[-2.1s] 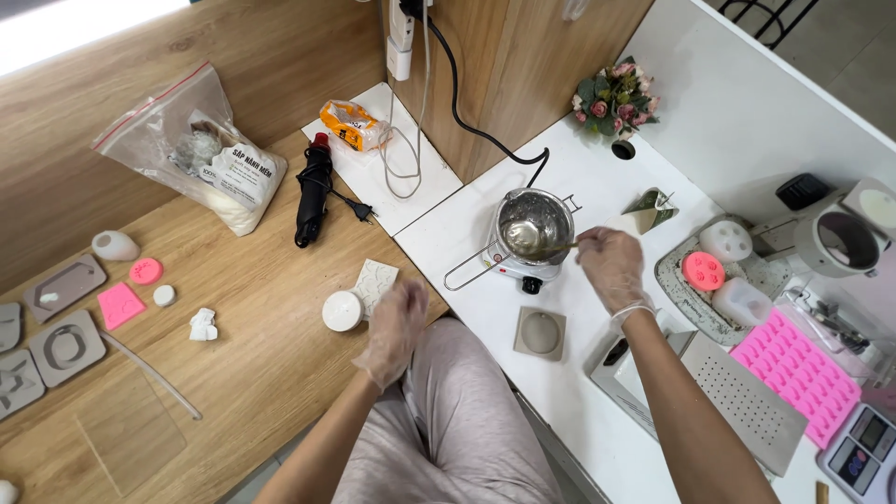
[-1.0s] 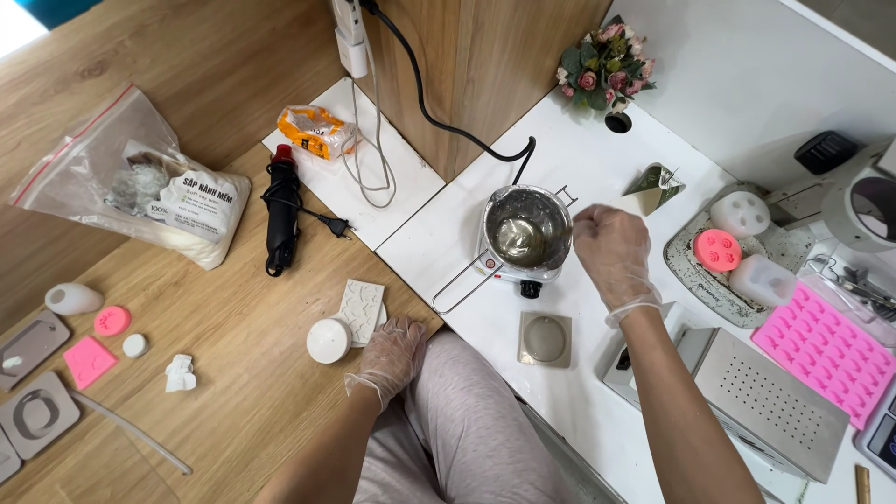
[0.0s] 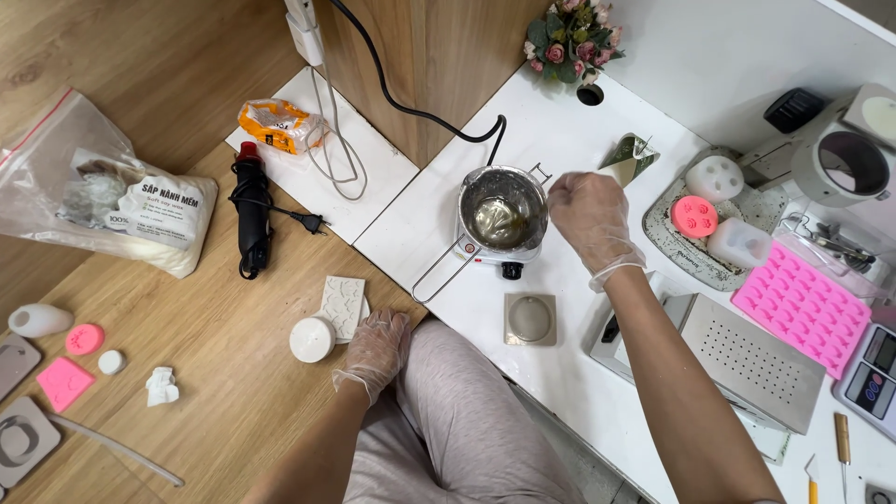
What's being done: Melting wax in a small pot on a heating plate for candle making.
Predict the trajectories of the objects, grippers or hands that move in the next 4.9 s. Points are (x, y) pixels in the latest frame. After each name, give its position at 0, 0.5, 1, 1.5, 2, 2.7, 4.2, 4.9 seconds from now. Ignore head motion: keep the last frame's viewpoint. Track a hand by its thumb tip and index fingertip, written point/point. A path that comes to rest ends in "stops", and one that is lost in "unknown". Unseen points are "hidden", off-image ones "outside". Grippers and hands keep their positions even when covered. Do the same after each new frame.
thin metal stirring spoon: (535, 204) (533, 199) (525, 200) (513, 205) (515, 197) (536, 213) (512, 213) (536, 208)
right hand: (558, 200)/(545, 199) (551, 198)/(539, 196) (547, 195)/(534, 193) (539, 200)/(524, 197) (549, 195)/(534, 192) (551, 206)/(544, 204) (541, 217)/(528, 213) (560, 209)/(550, 200)

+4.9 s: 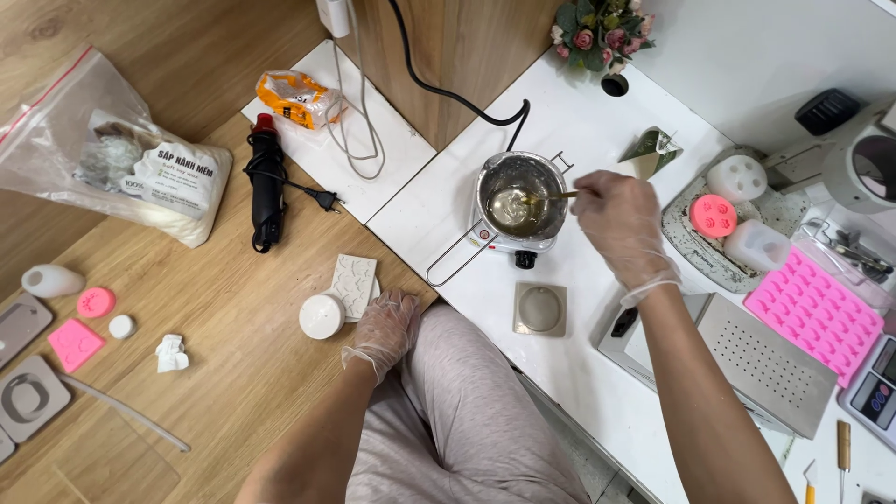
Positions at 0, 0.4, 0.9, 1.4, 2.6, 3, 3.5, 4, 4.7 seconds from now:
thin metal stirring spoon: (554, 197) (559, 211) (551, 222) (551, 224) (550, 207) (546, 201) (544, 205) (534, 197) (524, 188)
right hand: (580, 200)/(570, 190) (575, 217)/(572, 204) (574, 223)/(567, 214) (567, 216)/(567, 216) (572, 201)/(555, 197) (566, 196)/(553, 195) (565, 195)/(553, 193) (557, 191)/(543, 189) (546, 189)/(533, 192)

